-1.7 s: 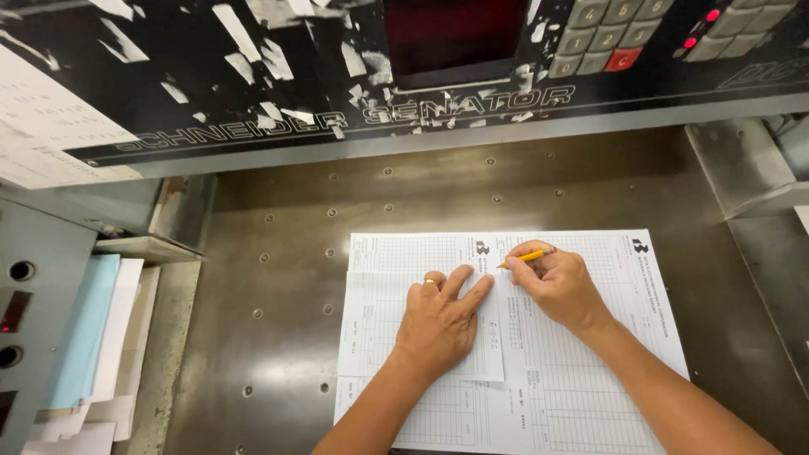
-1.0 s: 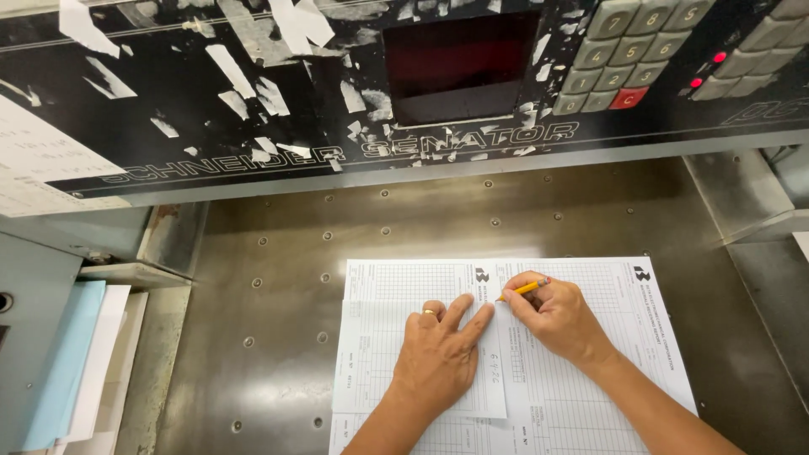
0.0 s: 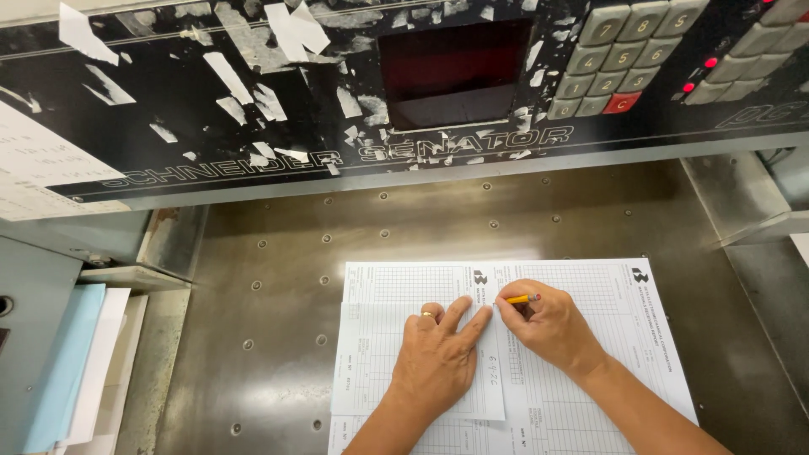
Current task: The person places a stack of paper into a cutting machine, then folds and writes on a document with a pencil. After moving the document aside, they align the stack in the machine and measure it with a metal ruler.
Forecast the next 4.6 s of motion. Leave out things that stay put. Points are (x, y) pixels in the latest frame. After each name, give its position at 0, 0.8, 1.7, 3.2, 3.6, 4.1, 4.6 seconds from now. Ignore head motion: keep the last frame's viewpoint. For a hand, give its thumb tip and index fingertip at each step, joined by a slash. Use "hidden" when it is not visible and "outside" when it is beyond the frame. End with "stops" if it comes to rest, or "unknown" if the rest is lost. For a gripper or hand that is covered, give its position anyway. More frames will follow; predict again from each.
yellow pencil: (518, 300) (541, 279) (519, 291) (493, 302) (582, 308) (694, 317) (692, 311)
creased printed form with light blue back: (420, 360) (418, 359) (420, 358) (418, 361) (506, 358) (595, 367) (595, 363)
left hand: (469, 344)/(484, 307) (467, 344)/(483, 307) (468, 343)/(484, 307) (468, 340)/(461, 298) (434, 338)/(434, 308) (501, 357)/(498, 321) (499, 355)/(495, 317)
right hand: (501, 303)/(500, 302) (521, 280)/(517, 285) (504, 296)/(503, 301) (479, 320)/(489, 301) (569, 311)/(569, 306) (649, 314)/(649, 314) (651, 311)/(646, 306)

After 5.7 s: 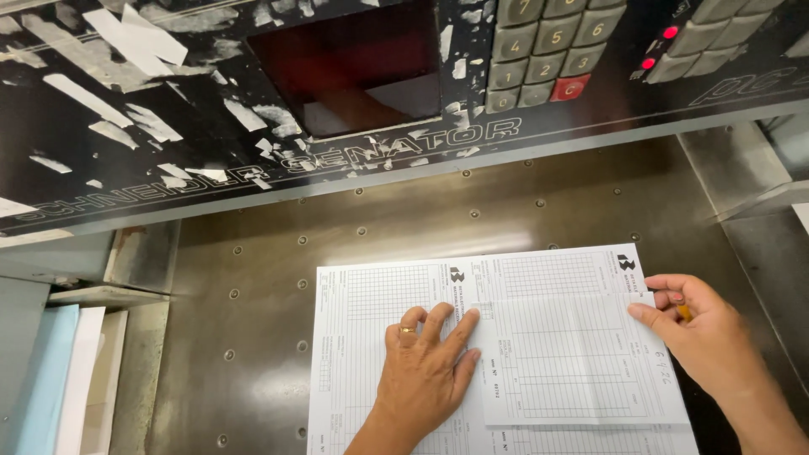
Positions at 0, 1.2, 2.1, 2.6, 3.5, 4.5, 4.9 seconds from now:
yellow pencil: (684, 312) (691, 310) (696, 310) (695, 312) (711, 342) (750, 372) (735, 356)
creased printed form with light blue back: (575, 359) (577, 358) (578, 361) (579, 363) (584, 384) (611, 419) (597, 399)
left hand: (476, 357)/(472, 317) (478, 357)/(473, 316) (479, 357)/(475, 318) (477, 358)/(473, 315) (478, 363)/(472, 326) (462, 361)/(461, 339) (464, 361)/(461, 339)
right hand: (636, 311)/(649, 287) (644, 306)/(648, 294) (650, 306)/(651, 295) (648, 306)/(649, 295) (663, 333)/(660, 329) (692, 361)/(687, 356) (680, 348)/(675, 340)

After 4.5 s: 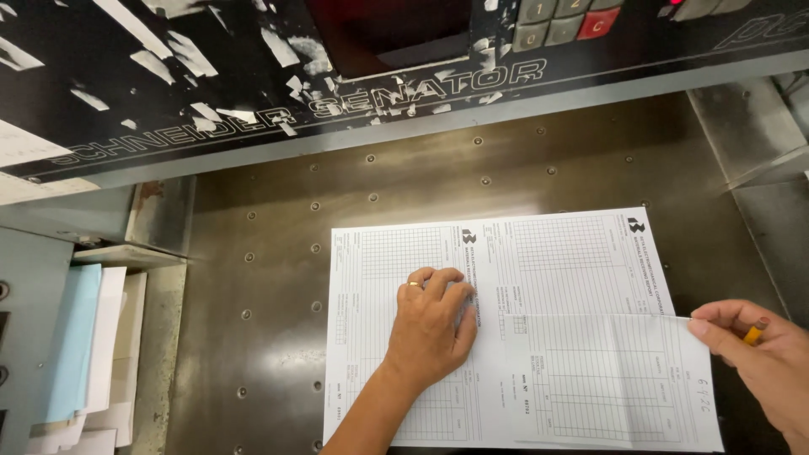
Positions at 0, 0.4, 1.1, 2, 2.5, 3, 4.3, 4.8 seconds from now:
yellow pencil: (753, 335) (740, 318) (714, 274) (759, 271) (729, 307) (698, 343) (737, 350) (761, 408)
creased printed form with light blue back: (612, 379) (600, 360) (581, 323) (591, 294) (569, 309) (560, 305) (581, 329) (592, 365)
left hand: (470, 313)/(470, 293) (472, 313)/(470, 292) (480, 315)/(482, 280) (470, 310)/(460, 266) (468, 308)/(463, 284) (478, 316)/(464, 284) (467, 311)/(465, 280) (467, 315)/(465, 288)
right hand: (696, 324)/(692, 320) (685, 310)/(681, 304) (665, 272)/(662, 265) (706, 260)/(705, 255) (683, 360)/(679, 346) (645, 331)/(657, 310) (698, 347)/(702, 338) (730, 401)/(725, 380)

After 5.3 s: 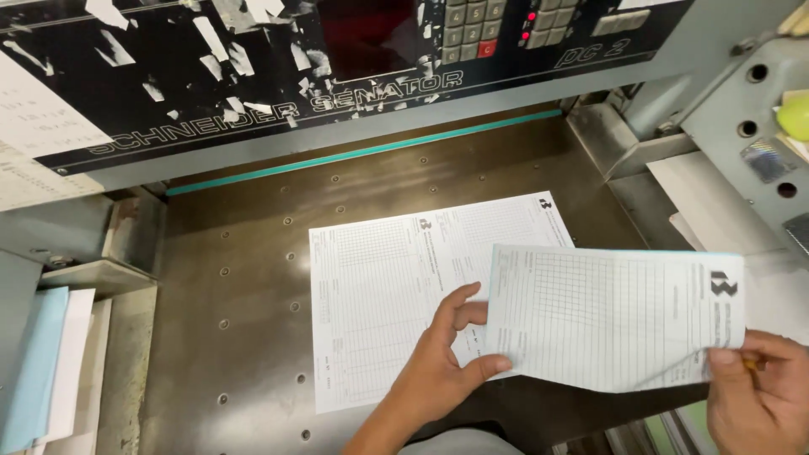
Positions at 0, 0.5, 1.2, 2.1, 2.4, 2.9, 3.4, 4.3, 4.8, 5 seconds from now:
yellow pencil: (751, 364) (768, 384) (694, 361) (686, 340) (693, 340) (684, 347) (708, 357) (716, 366) (714, 363) (708, 365)
creased printed form with light blue back: (614, 316) (603, 351) (574, 359) (563, 354) (569, 353) (563, 349) (561, 343) (569, 356) (567, 367) (570, 366)
left hand: (506, 358)/(479, 288) (496, 325)/(485, 278) (498, 352)/(471, 310) (491, 346)/(459, 304) (489, 341)/(465, 306) (486, 325)/(480, 304) (478, 335)/(470, 308) (465, 322)/(473, 310) (508, 331)/(495, 291) (550, 316)/(540, 306)
right hand: (723, 350)/(734, 349) (726, 355)/(734, 351) (664, 347)/(662, 338) (654, 328)/(654, 317) (661, 329)/(661, 315) (657, 338)/(653, 314) (666, 342)/(662, 339) (670, 345)/(661, 334) (667, 350)/(657, 343) (663, 355)/(653, 346)

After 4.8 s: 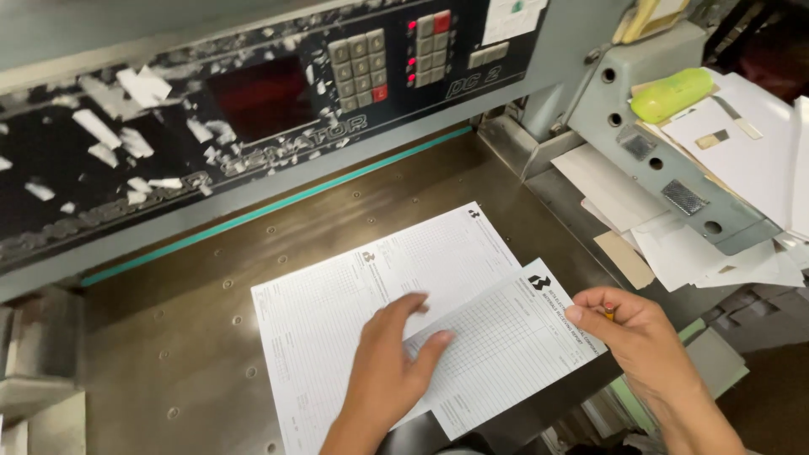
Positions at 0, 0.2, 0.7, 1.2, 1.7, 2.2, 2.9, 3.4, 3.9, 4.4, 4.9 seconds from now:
yellow pencil: (609, 315) (605, 317) (595, 339) (586, 361) (611, 325) (582, 242) (489, 367) (499, 371) (481, 354) (480, 352) (476, 349)
creased printed form with light blue back: (503, 350) (501, 348) (497, 356) (474, 391) (483, 335) (464, 263) (397, 337) (403, 334) stops
left hand: (442, 332)/(425, 299) (471, 309)/(464, 302) (467, 321)/(456, 346) (459, 352)/(452, 360) (409, 338)/(404, 314) (363, 288)/(366, 281) (354, 426)/(358, 414) (364, 404)/(357, 394) (364, 401)/(369, 381) (359, 398)/(366, 376) (443, 427)/(436, 379)
right hand: (574, 314)/(567, 310) (572, 318)/(564, 313) (568, 334)/(561, 329) (558, 368)/(563, 362) (587, 324)/(580, 319) (555, 256)/(564, 251) (493, 400)/(464, 354) (470, 377)/(482, 371) (456, 363)/(474, 353) (455, 363)/(475, 357) (456, 358)/(475, 342)

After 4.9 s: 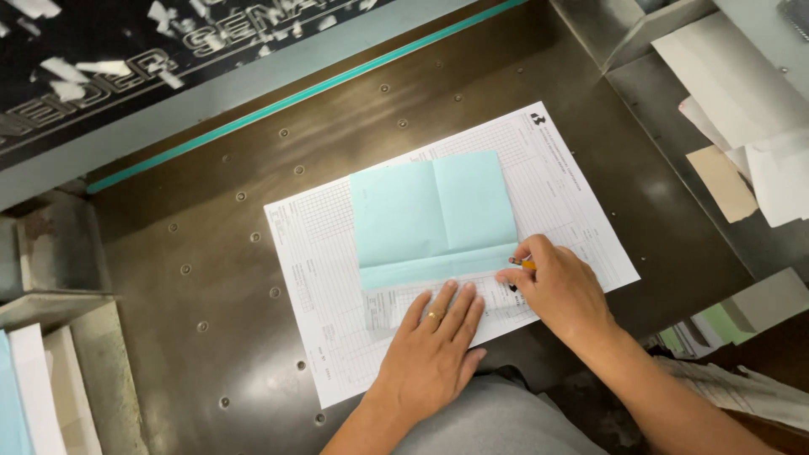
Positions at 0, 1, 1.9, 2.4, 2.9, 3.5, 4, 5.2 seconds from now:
yellow pencil: (526, 265) (520, 332) (551, 326) (523, 312) (534, 298) (558, 183) (574, 107) (568, 118)
creased printed form with light blue back: (439, 240) (438, 240) (434, 241) (429, 227) (435, 216) (530, 265) (500, 179) (496, 185)
left hand: (478, 351)/(475, 300) (484, 362)/(472, 300) (415, 389)/(387, 307) (456, 320)/(451, 288) (447, 296)/(442, 293) (405, 291)/(396, 295) (410, 191)/(398, 168) (410, 191)/(401, 168)
right hand: (500, 275)/(525, 257) (507, 340)/(512, 296) (519, 345)/(512, 301) (501, 335)/(506, 284) (520, 299)/(513, 274) (640, 203)/(642, 190) (541, 116)/(545, 118) (534, 125)/(540, 126)

